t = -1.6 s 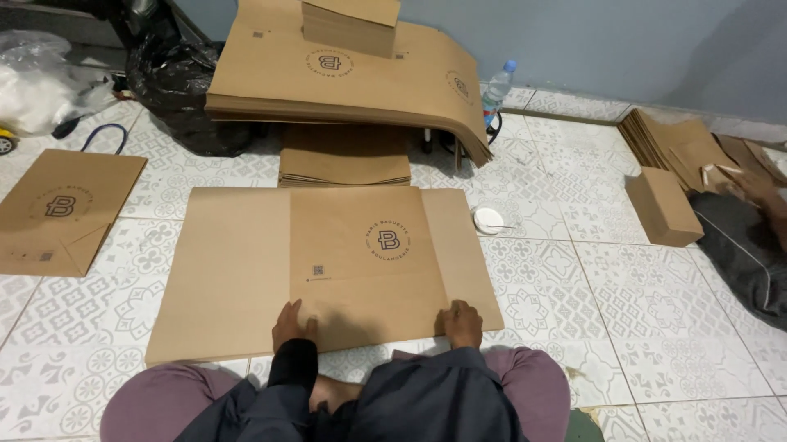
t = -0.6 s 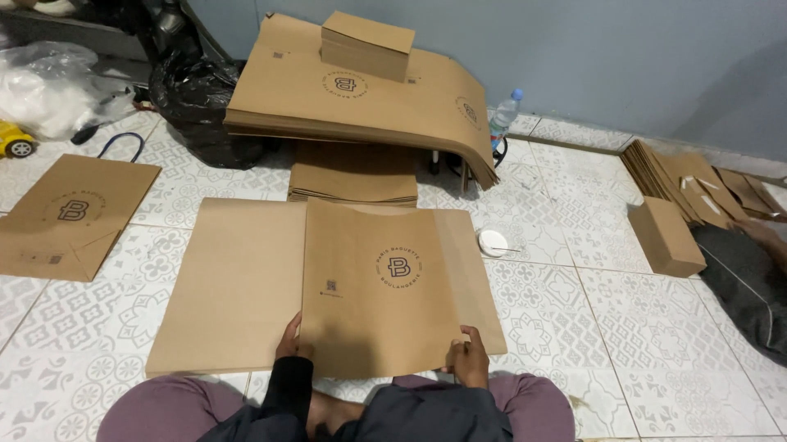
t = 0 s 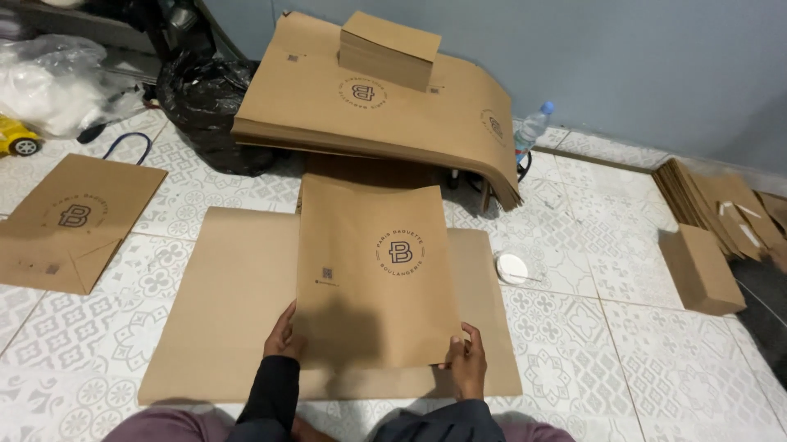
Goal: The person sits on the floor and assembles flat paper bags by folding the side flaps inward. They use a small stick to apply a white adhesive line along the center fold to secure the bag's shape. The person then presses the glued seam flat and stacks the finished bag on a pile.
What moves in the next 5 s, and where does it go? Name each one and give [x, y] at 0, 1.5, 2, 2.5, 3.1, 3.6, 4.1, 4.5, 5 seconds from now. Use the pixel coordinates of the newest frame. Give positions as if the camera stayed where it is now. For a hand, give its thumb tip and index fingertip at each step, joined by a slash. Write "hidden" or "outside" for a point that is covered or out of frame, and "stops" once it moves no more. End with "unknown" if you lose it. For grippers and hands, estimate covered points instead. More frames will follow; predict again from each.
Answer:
folded brown paper bag with logo: [375, 273] [365, 186] [364, 184] [371, 178] stops
large brown paper sheet with logo: [283, 307] [283, 307] [283, 307] [283, 307] [283, 307] [283, 307] [283, 307] [338, 298] [337, 299]
left hand: [303, 340]/[294, 302] [312, 187]/[297, 176] [310, 193]/[296, 180] [345, 226]/[339, 198] [351, 219]/[345, 202] [354, 233]/[346, 213] [346, 330]/[340, 296] [346, 375]/[340, 339] [343, 379]/[336, 342]
right hand: [457, 339]/[459, 325] [422, 206]/[433, 195] [422, 201]/[437, 190] [375, 220]/[375, 200] [354, 193]/[349, 184] [368, 233]/[361, 222] [485, 332]/[504, 336] [522, 361]/[516, 331] [514, 346]/[515, 348]

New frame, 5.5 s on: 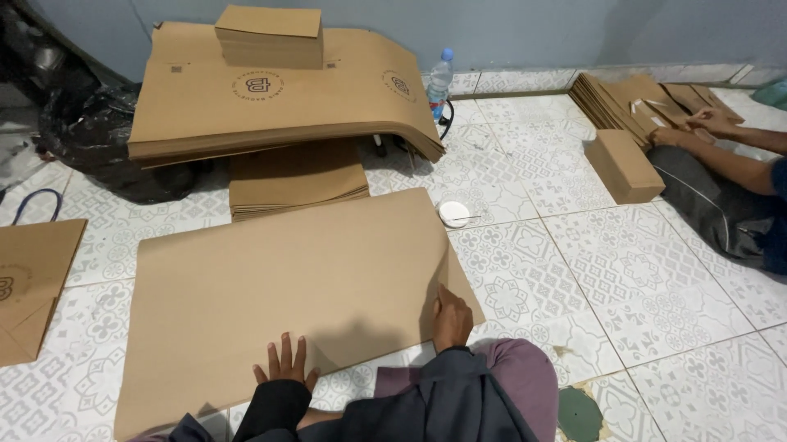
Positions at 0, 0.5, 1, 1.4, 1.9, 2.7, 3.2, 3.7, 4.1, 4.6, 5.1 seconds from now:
large brown paper sheet with logo: [293, 297] [286, 301] [291, 300] [278, 304] [262, 311] [261, 316] [263, 316] [268, 312] [274, 311] [304, 299] [324, 307]
left hand: [318, 370]/[302, 338] [311, 353]/[303, 338] [301, 341]/[294, 325] [277, 342]/[268, 330] [261, 347]/[244, 330] [273, 351]/[252, 329] [272, 348]/[253, 328] [276, 347]/[259, 329] [278, 350]/[260, 329] [306, 349]/[294, 331] [321, 361]/[313, 335]
right hand: [444, 301]/[440, 283] [373, 323]/[368, 306] [304, 371]/[301, 364] [334, 274]/[343, 250] [315, 284]/[320, 256] [315, 290]/[321, 259] [316, 290]/[324, 260] [321, 287]/[328, 266] [335, 301]/[349, 266] [365, 314]/[381, 272] [419, 208]/[430, 192]

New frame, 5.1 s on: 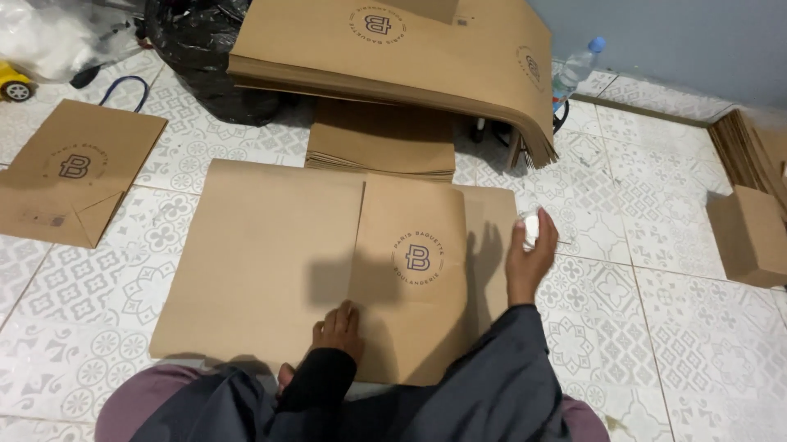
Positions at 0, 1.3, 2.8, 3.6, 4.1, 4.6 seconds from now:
large brown paper sheet with logo: [363, 275] [372, 278] [375, 276] [377, 274] stops
left hand: [355, 339]/[354, 309] [382, 242]/[371, 219] [391, 224]/[376, 199] [390, 225]/[374, 198] [391, 225]/[374, 198] [382, 252]/[374, 222]
right hand: [522, 224]/[540, 209] [424, 224]/[445, 207] [430, 219]/[452, 205] [441, 215]/[460, 206] [443, 236]/[461, 227] [448, 256]/[466, 242]

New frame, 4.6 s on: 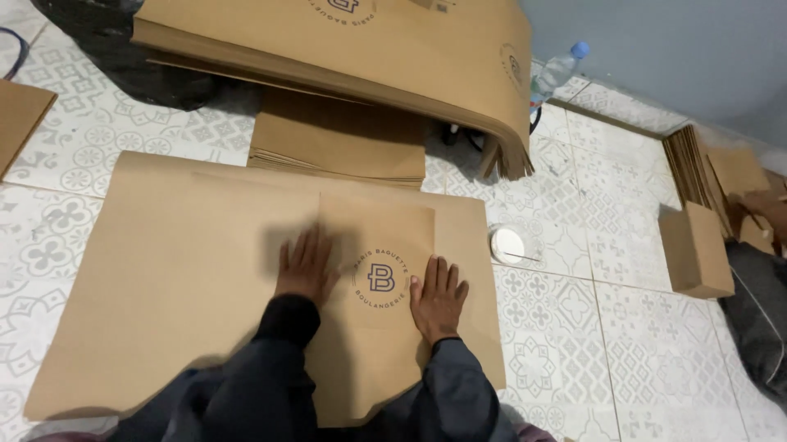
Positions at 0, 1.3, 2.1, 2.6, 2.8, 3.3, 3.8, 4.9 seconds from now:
large brown paper sheet with logo: [334, 295] [321, 285] [324, 288] [323, 285] [323, 287] [329, 288] [324, 300] [323, 309]
left hand: [338, 271]/[329, 237] [333, 305]/[319, 272] [332, 309]/[318, 276] [334, 309]/[316, 275] [327, 301]/[310, 269] [209, 327]/[178, 292] [207, 304]/[175, 292] [196, 304]/[219, 303]
right hand: [414, 278]/[433, 261] [414, 321]/[433, 299] [426, 411]/[437, 389] [429, 381]/[441, 380] [432, 384]/[440, 381] [454, 389]/[463, 373] [277, 405]/[292, 361] [276, 407]/[292, 362]

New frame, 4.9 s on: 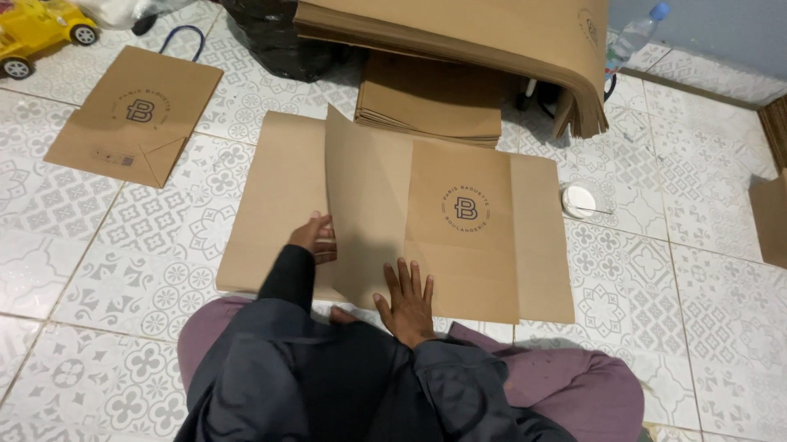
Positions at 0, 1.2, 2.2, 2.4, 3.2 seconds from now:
large brown paper sheet with logo: [412, 226] [421, 225] [429, 224] stops
left hand: [322, 212]/[332, 220] [346, 205]/[354, 200] [391, 245]/[377, 220] [390, 244]/[375, 216] [391, 184]/[377, 157]
right hand: [376, 294]/[387, 267] [367, 276]/[364, 250] [405, 237]/[412, 213] [399, 235]/[403, 216] [398, 232]/[404, 209]

